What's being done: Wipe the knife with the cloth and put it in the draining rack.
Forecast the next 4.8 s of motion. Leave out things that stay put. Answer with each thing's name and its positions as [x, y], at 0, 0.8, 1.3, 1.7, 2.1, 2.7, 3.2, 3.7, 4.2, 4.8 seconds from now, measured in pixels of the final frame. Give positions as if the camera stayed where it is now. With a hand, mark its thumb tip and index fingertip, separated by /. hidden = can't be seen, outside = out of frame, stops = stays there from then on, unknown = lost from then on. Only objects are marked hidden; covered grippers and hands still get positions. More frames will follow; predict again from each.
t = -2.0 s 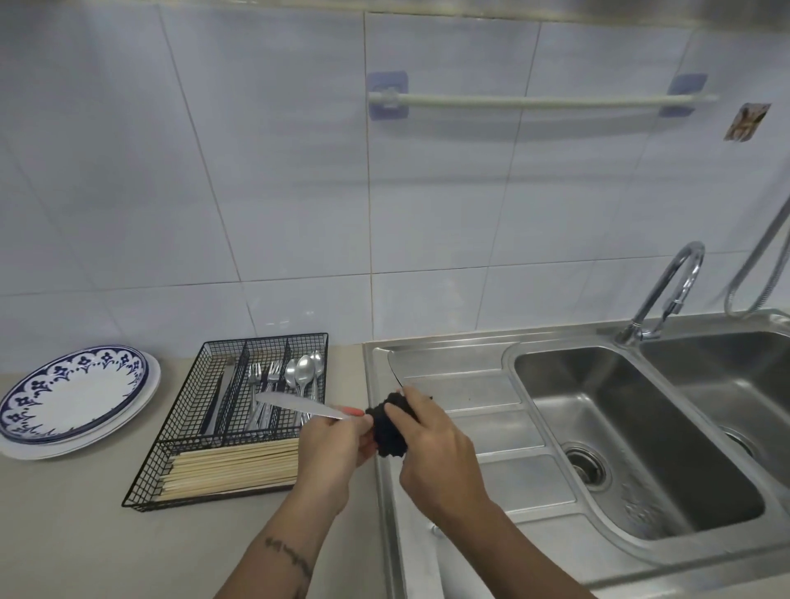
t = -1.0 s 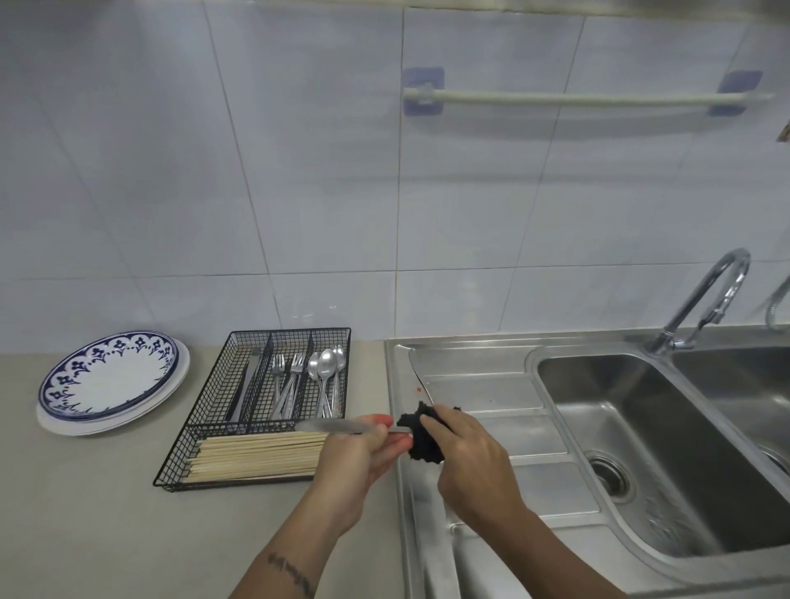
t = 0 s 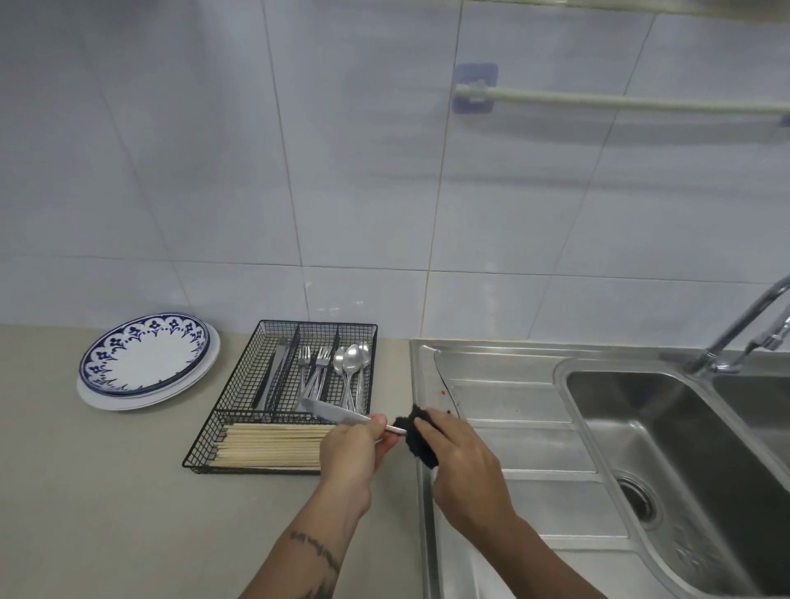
silver table knife: [367, 422] [303, 392] [255, 374] [272, 367] hidden hidden hidden hidden hidden hidden
silver table knife: [449, 393] [449, 393] [449, 393] [449, 393] [449, 393] [460, 408] [463, 403] [467, 425] [462, 447] [455, 429]
black cloth: [421, 435] [404, 417] [424, 412] [479, 413] [511, 426] [523, 438] [523, 441] [539, 455] [491, 435] [467, 438]
left hand: [383, 422]/[382, 421] [297, 381]/[306, 385] [259, 371]/[262, 371] [271, 380]/[274, 372] [451, 407]/[453, 410] [468, 423]/[446, 404] [458, 421]/[444, 412] [457, 431]/[453, 429] [449, 451]/[456, 445] [442, 438]/[438, 410]
right hand: [433, 473]/[418, 427] [425, 447]/[406, 403] [440, 452]/[423, 408] [493, 423]/[481, 394] [508, 452]/[502, 413] [514, 469]/[500, 431] [542, 497]/[506, 452] [563, 498]/[529, 455] [505, 504]/[476, 440] [476, 498]/[447, 433]

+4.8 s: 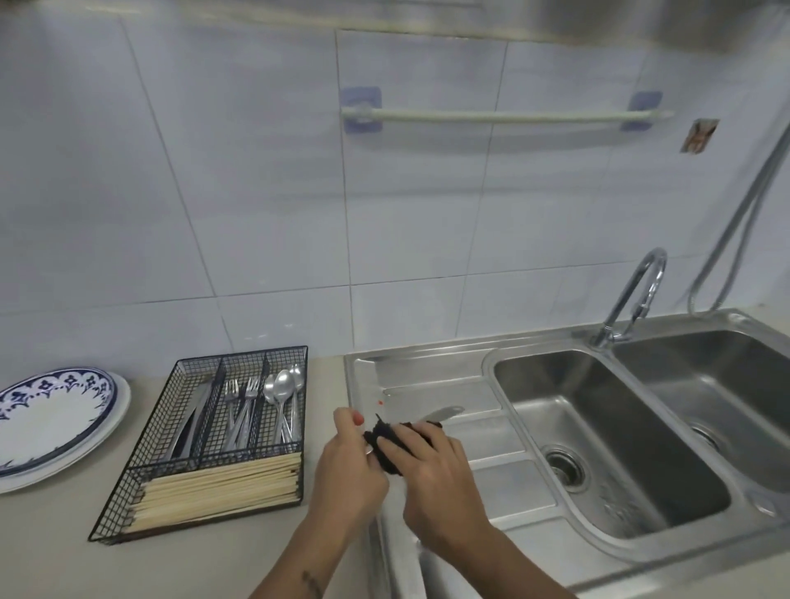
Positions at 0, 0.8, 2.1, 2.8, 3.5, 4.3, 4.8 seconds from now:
silver table knife: [385, 438] [384, 440] [400, 457] [395, 485] [363, 439] [373, 439] [376, 439]
black cloth: [397, 445] [418, 432] [438, 442] [459, 432] [438, 443] [419, 441] [421, 438]
left hand: [374, 450]/[366, 422] [375, 447]/[382, 445] [399, 449]/[403, 454] [395, 475]/[403, 493] [375, 436]/[380, 429] [378, 432]/[389, 438] [376, 433]/[391, 440]
right hand: [411, 502]/[377, 444] [439, 477]/[403, 431] [459, 474]/[425, 441] [482, 468]/[451, 425] [449, 472]/[425, 437] [434, 464]/[405, 427] [436, 473]/[408, 438]

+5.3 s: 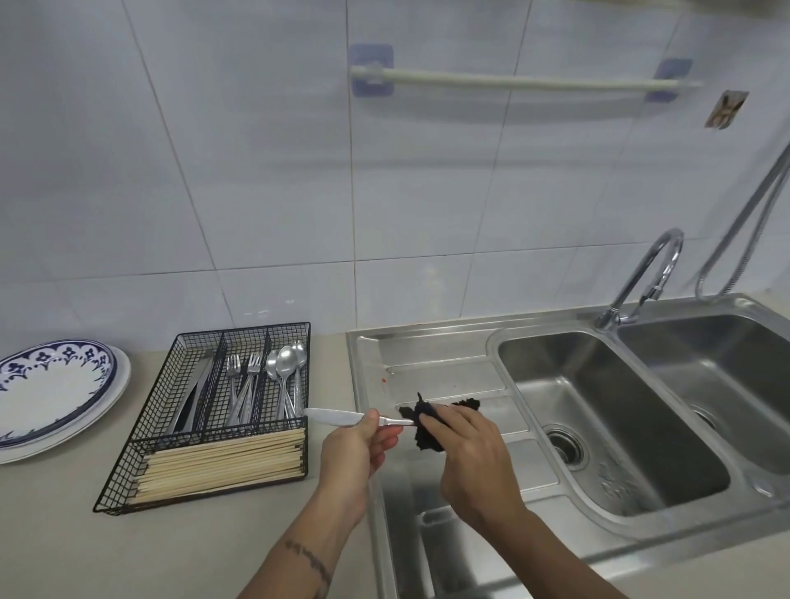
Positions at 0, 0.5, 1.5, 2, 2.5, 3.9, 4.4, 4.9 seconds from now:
silver table knife: [375, 420] [365, 409] [358, 441] [211, 375] [186, 382] hidden hidden hidden
black cloth: [438, 421] [413, 418] [519, 466] [519, 466] [519, 466] [484, 472] [484, 487] [502, 511]
left hand: [374, 413]/[389, 421] [368, 405]/[384, 414] [349, 467]/[370, 440] [210, 382]/[213, 367] [184, 391]/[184, 377] [429, 453]/[434, 440] [501, 497]/[503, 484] [538, 537]/[526, 492]
right hand: [452, 449]/[425, 417] [429, 454]/[401, 416] [442, 469]/[430, 431] [305, 414]/[280, 391] [295, 407]/[271, 391] [536, 479]/[515, 452] [555, 492]/[527, 474] [569, 539]/[543, 494]

